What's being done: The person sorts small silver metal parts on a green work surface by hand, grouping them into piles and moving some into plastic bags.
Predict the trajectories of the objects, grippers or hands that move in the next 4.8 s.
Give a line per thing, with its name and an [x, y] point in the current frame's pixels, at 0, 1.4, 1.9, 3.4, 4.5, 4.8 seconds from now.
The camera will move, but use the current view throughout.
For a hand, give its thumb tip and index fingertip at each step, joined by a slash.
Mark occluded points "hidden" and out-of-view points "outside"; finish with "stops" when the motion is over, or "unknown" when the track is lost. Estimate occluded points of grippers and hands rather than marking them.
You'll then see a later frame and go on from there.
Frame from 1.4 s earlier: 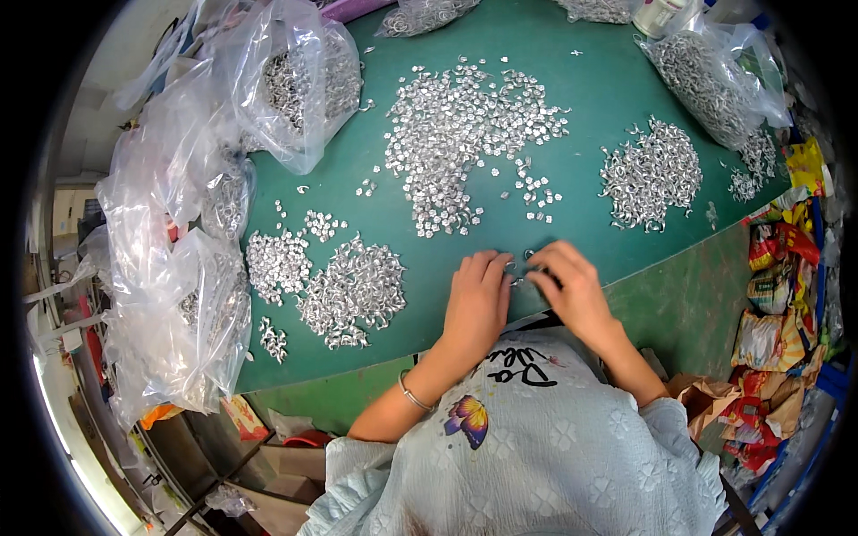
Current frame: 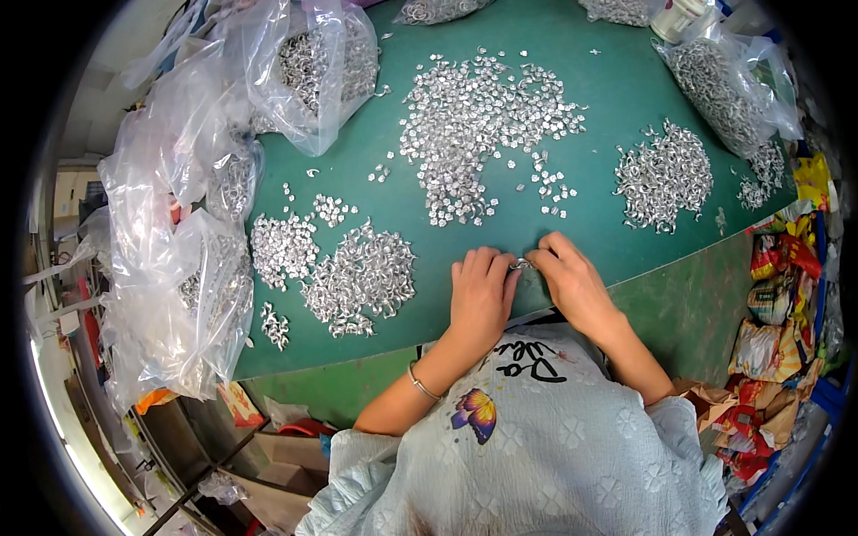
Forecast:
left hand: [512, 276]/[511, 263] [432, 281]/[429, 261] [476, 227]/[474, 199] [489, 273]/[492, 253] [483, 283]/[485, 253] [468, 287]/[470, 264]
right hand: [548, 269]/[534, 253] [611, 219]/[617, 206] [528, 235]/[535, 220] [520, 203]/[526, 190] [484, 226]/[480, 216] [506, 263]/[504, 245]

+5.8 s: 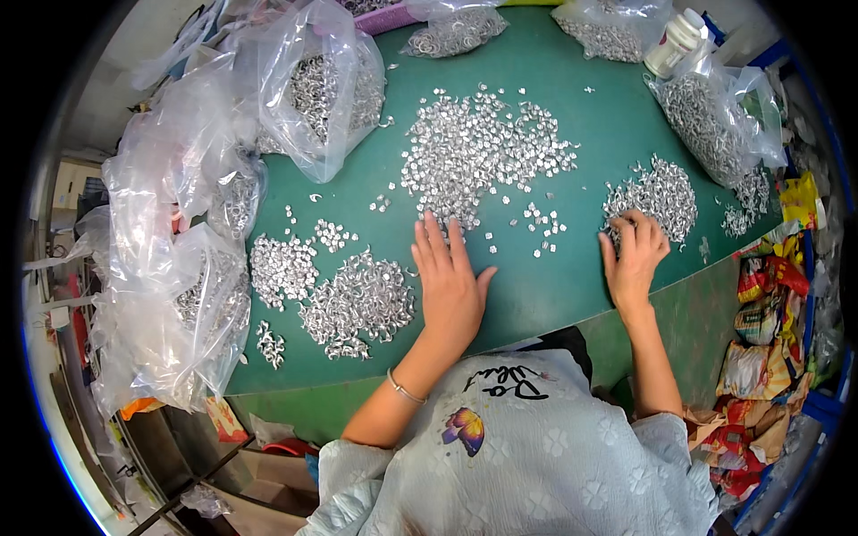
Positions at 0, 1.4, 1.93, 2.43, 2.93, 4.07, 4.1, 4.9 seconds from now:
pile of flat silver metal parts: [472, 149] [482, 107] [488, 130] [493, 130] [488, 137] stops
left hand: [488, 266]/[449, 221] [465, 145]/[461, 114] [475, 216]/[488, 183] [492, 251]/[505, 222] [490, 247]/[495, 216] [476, 276]/[473, 246] [478, 277]/[475, 247] [482, 286]/[485, 270]
right hand: [599, 236]/[611, 219] [482, 138]/[481, 108] [529, 222]/[509, 196] [506, 224]/[500, 189] [525, 202]/[524, 189] [484, 232]/[493, 223] [484, 220]/[495, 212] [514, 245]/[510, 222]

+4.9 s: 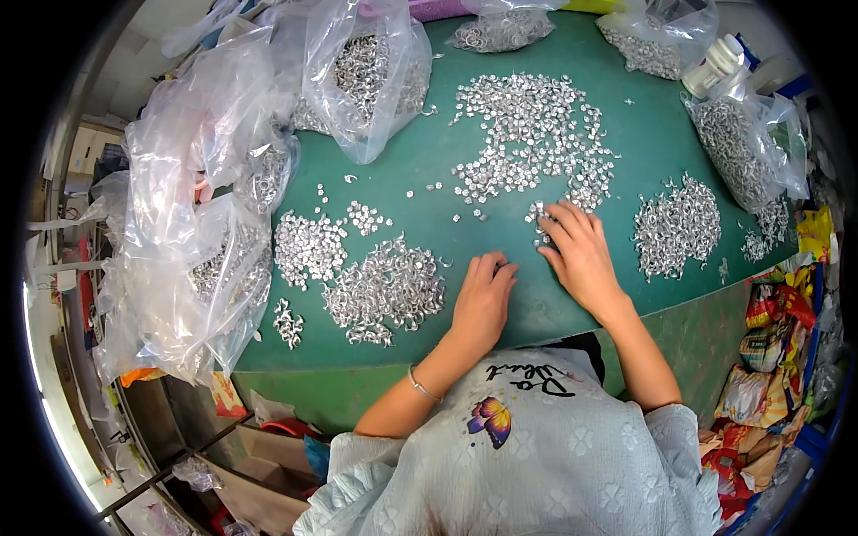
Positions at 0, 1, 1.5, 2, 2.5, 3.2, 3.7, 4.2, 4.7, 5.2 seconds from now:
small silver metal part: hidden hidden hidden hidden hidden [580, 235] [588, 212] [555, 206] [487, 255] hidden
left hand: [510, 284]/[515, 268] [504, 295]/[509, 282] [506, 295]/[512, 284] [505, 296]/[511, 285] [505, 298]/[511, 285] [499, 295]/[506, 285] [500, 296]/[506, 286] [500, 297]/[504, 284] [485, 266]/[483, 249] [471, 265]/[470, 254]
right hand: [545, 246]/[544, 223] [560, 241]/[562, 226] [601, 236]/[604, 228] [553, 255]/[560, 247] [554, 284]/[560, 276] [583, 242]/[587, 233] [585, 216]/[588, 202] [556, 208]/[554, 193] [496, 256]/[480, 229] [524, 282]/[519, 262]

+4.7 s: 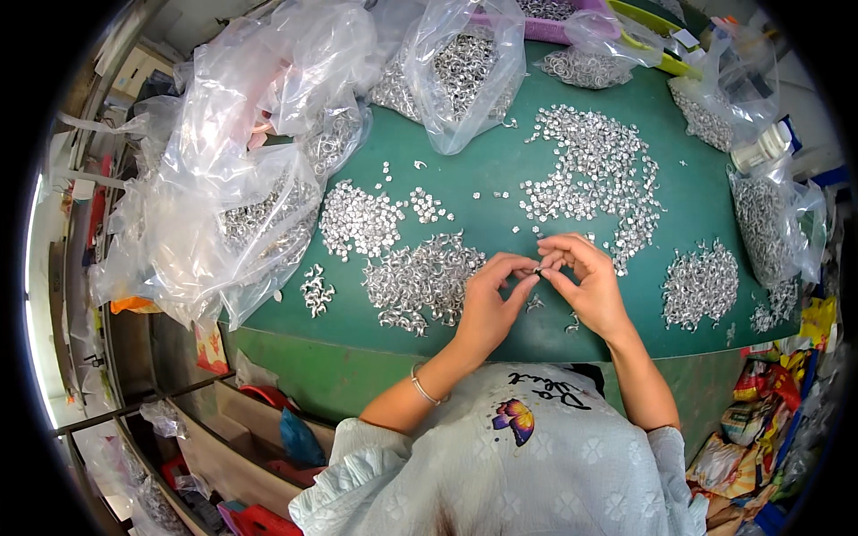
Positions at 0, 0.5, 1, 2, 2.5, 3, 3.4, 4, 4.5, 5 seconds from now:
left hand: [533, 280]/[534, 265] [518, 276]/[520, 266] [565, 304]/[573, 287] [523, 318]/[533, 295] [490, 298]/[488, 280] [479, 305]/[478, 287] [476, 305]/[482, 290] [575, 313]/[591, 299] [641, 299]/[651, 289] [640, 291]/[649, 287]
right hand: [545, 274]/[539, 245] [564, 304]/[564, 284] [715, 307]/[716, 307] [555, 336]/[564, 314] [650, 295]/[659, 289] [506, 304]/[506, 285] [523, 311]/[529, 304] [648, 320]/[663, 314] [651, 320]/[658, 317] [666, 324]/[672, 320]

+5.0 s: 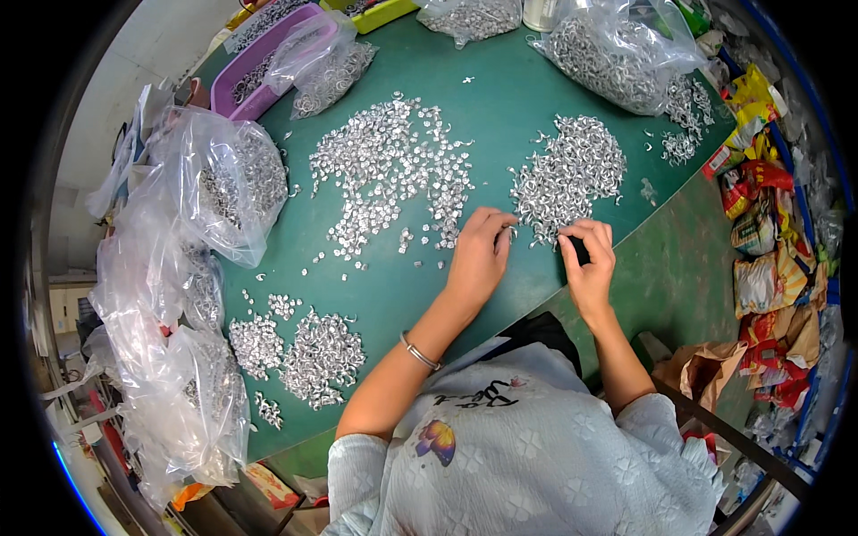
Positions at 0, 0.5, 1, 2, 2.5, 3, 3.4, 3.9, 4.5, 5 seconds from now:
left hand: [506, 232]/[512, 221] [505, 240]/[512, 224] [513, 235]/[517, 222] [526, 221]/[527, 203] [450, 287]/[454, 271] [347, 342]/[349, 329] [373, 335]/[360, 323] [363, 337]/[351, 327] [332, 382]/[298, 382] [318, 375]/[294, 367]
right hand: [560, 239]/[562, 232] [552, 230]/[551, 222] [562, 205]/[560, 202] [555, 216]/[555, 215] [465, 314]/[466, 304] [395, 339]/[388, 332] [558, 205]/[561, 195] [551, 208]/[554, 204] [366, 338]/[355, 304] [338, 348]/[319, 313]

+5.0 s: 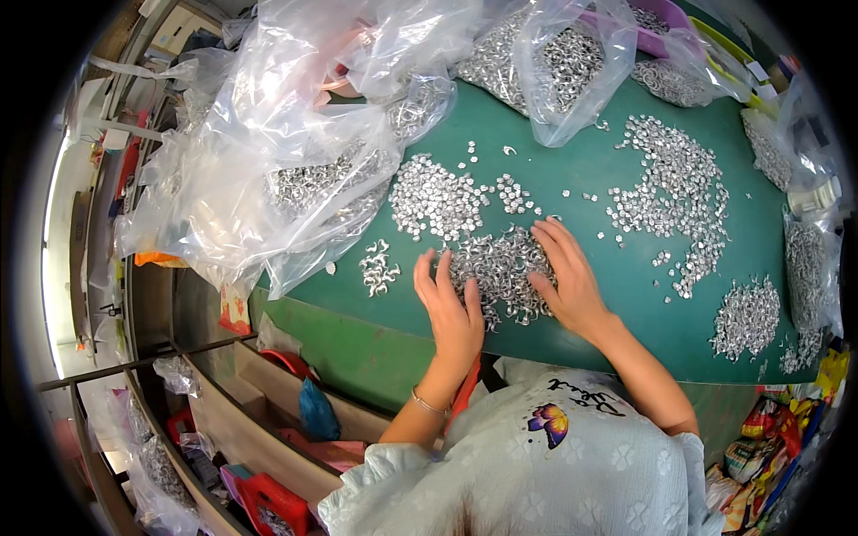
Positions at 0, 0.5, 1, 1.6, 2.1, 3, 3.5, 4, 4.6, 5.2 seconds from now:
pile of curved silver metal parts: [501, 275] [515, 276] [513, 282] [518, 292] [511, 296] [518, 292] [519, 289] [517, 282] [512, 277] [506, 278]
left hand: [471, 280]/[452, 252] [483, 284]/[463, 252] [499, 293]/[486, 258] [508, 307]/[493, 264] [479, 282]/[477, 254] [517, 340]/[495, 255] [524, 326]/[512, 256] [511, 308]/[514, 267] [508, 298]/[510, 260] [495, 268]/[490, 234]
right hand: [526, 279]/[536, 234] [542, 261]/[552, 220] [521, 297]/[514, 243] [517, 311]/[510, 260] [509, 302]/[505, 251] [541, 343]/[519, 258] [530, 319]/[515, 265] [531, 308]/[522, 274] [531, 296]/[529, 270] [539, 281]/[542, 266]

